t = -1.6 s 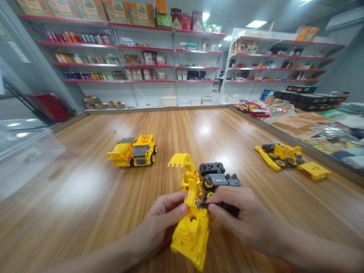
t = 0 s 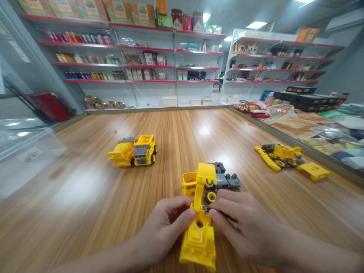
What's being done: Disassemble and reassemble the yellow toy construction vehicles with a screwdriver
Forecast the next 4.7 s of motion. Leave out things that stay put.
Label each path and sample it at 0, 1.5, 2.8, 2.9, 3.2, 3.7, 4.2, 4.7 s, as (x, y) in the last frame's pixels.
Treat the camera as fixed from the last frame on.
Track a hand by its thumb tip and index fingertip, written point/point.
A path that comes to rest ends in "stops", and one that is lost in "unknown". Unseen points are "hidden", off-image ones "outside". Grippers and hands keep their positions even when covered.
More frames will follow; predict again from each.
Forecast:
black screwdriver: (224, 215) (226, 215) (225, 213) (225, 214) (223, 208) (226, 190) (228, 194) hidden
yellow toy excavator cab body: (198, 240) (199, 241) (199, 240) (199, 241) (200, 236) (199, 235) (199, 238) (201, 254)
yellow toy excavator arm with bucket: (203, 181) (204, 182) (203, 181) (204, 182) (202, 177) (201, 177) (204, 180) (225, 188)
left hand: (196, 213)/(204, 214) (197, 212)/(203, 213) (196, 210)/(201, 215) (196, 211)/(201, 215) (197, 207)/(200, 213) (196, 207)/(199, 214) (197, 211)/(202, 217) (203, 229)/(206, 238)
right hand: (215, 213)/(217, 224) (219, 217)/(214, 219) (216, 214)/(212, 213) (214, 214)/(209, 213) (213, 210)/(208, 208) (221, 190)/(215, 188) (218, 193)/(212, 191) (210, 201)/(215, 212)

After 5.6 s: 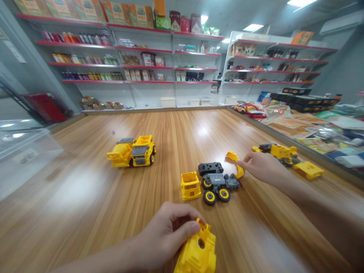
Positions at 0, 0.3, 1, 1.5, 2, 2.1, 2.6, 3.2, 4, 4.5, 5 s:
black screwdriver: hidden hidden hidden hidden (231, 190) (227, 213) (223, 214) (219, 214) (210, 208) (207, 211) (208, 219)
yellow toy excavator cab body: (197, 252) (197, 252) (197, 251) (197, 251) (198, 238) (198, 235) (199, 231) (200, 231) (200, 229) (200, 231) (200, 235)
yellow toy excavator arm with bucket: (235, 163) (243, 167) (244, 181) (236, 183) (233, 175) stops
left hand: (202, 225)/(206, 230) (201, 226)/(206, 231) (201, 226)/(206, 230) (201, 226)/(206, 231) (195, 208)/(197, 213) (192, 205)/(195, 209) (199, 251)/(205, 206) (204, 250)/(207, 206) (203, 248)/(204, 198) (206, 249)/(204, 199) (206, 254)/(206, 206)
right hand: (240, 163)/(245, 165) (244, 167)/(249, 167) (238, 174)/(249, 180) (233, 174)/(246, 186) (219, 203)/(217, 192) (218, 249)/(206, 205) (222, 223)/(210, 219) (221, 224)/(214, 213) (213, 216)/(204, 196) (214, 220)/(200, 203) (225, 227)/(210, 233)

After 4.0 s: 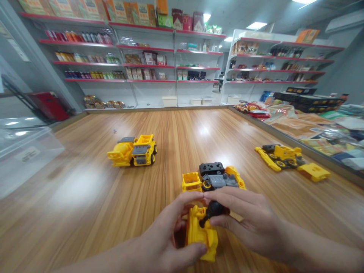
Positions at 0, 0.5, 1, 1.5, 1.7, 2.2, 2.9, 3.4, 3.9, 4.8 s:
black screwdriver: (213, 211) (210, 214) (210, 222) (207, 224) (209, 217) (208, 220) (216, 219) (215, 212) (218, 214) (223, 216)
yellow toy excavator cab body: (202, 233) (202, 234) (202, 239) (202, 239) (201, 237) (203, 238) (202, 240) (204, 241) (195, 230) (195, 216)
left hand: (205, 252)/(206, 200) (208, 253)/(207, 201) (208, 259)/(209, 208) (207, 256)/(208, 209) (208, 253)/(207, 203) outside/(209, 203) outside/(202, 217) outside/(204, 224) (185, 201)/(192, 204) (188, 213)/(202, 190)
right hand: (215, 219)/(206, 198) (216, 223)/(203, 205) (229, 231)/(213, 237) (219, 229)/(203, 218) (213, 223)/(198, 211) (219, 216)/(218, 223) (226, 226)/(207, 213) (222, 218)/(207, 207) (218, 215)/(206, 216) (212, 219)/(211, 224)

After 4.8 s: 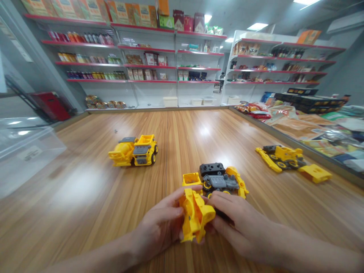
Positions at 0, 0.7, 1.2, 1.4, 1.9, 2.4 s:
black screwdriver: (223, 216) (224, 218) (228, 219) (227, 218) (220, 207) (224, 211)
yellow toy excavator cab body: (196, 216) (198, 217) (202, 223) (200, 215) (181, 202) (189, 216)
left hand: (188, 213)/(202, 191) (197, 225)/(201, 204) (195, 217)/(199, 205) (193, 216)/(202, 202) (178, 217)/(192, 195) (185, 233)/(202, 203)
right hand: (213, 220)/(211, 225) (206, 242)/(199, 230) (207, 246)/(201, 219) (209, 240)/(204, 212) (216, 214)/(210, 207) (213, 219)/(213, 211)

